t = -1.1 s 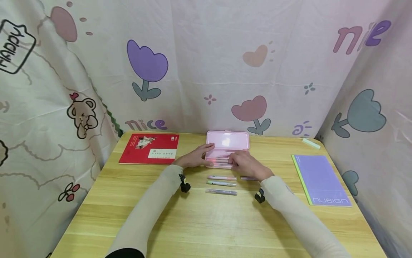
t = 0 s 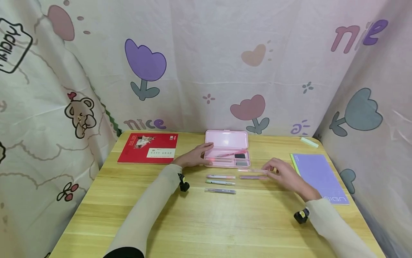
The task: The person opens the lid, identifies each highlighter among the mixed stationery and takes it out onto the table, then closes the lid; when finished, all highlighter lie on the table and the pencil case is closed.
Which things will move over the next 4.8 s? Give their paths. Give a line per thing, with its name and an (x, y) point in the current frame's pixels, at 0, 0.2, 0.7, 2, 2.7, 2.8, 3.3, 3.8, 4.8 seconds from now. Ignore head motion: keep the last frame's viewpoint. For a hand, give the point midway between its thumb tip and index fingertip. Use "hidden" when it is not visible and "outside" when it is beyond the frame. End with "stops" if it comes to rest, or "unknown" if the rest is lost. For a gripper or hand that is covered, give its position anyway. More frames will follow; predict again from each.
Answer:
orange-pink highlighter: (253, 171) (253, 179) (254, 185) stops
right hand: (260, 174) (261, 182) (262, 188) (260, 178) (260, 181) (260, 181) (259, 181) (256, 171) (227, 164)

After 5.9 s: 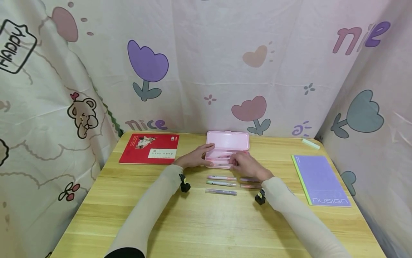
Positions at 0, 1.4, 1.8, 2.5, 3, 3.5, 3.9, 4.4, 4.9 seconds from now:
coral-pink highlighter: (221, 161) (256, 190) (257, 195) stops
right hand: (227, 167) (265, 194) (266, 200) (265, 200) (265, 200) (265, 198) (269, 177) (258, 152) (247, 148)

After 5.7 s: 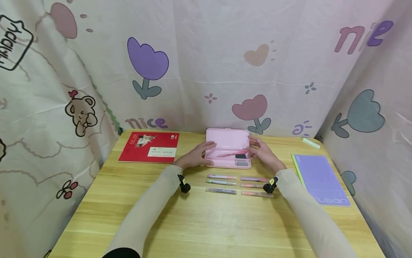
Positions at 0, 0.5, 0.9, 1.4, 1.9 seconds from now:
pink pencil case: (228, 148) (228, 149) (228, 155) stops
left hand: (211, 153) (203, 136) (206, 145) (208, 155) (208, 156)
right hand: (245, 143) (248, 141) (245, 147) (241, 157) (241, 157)

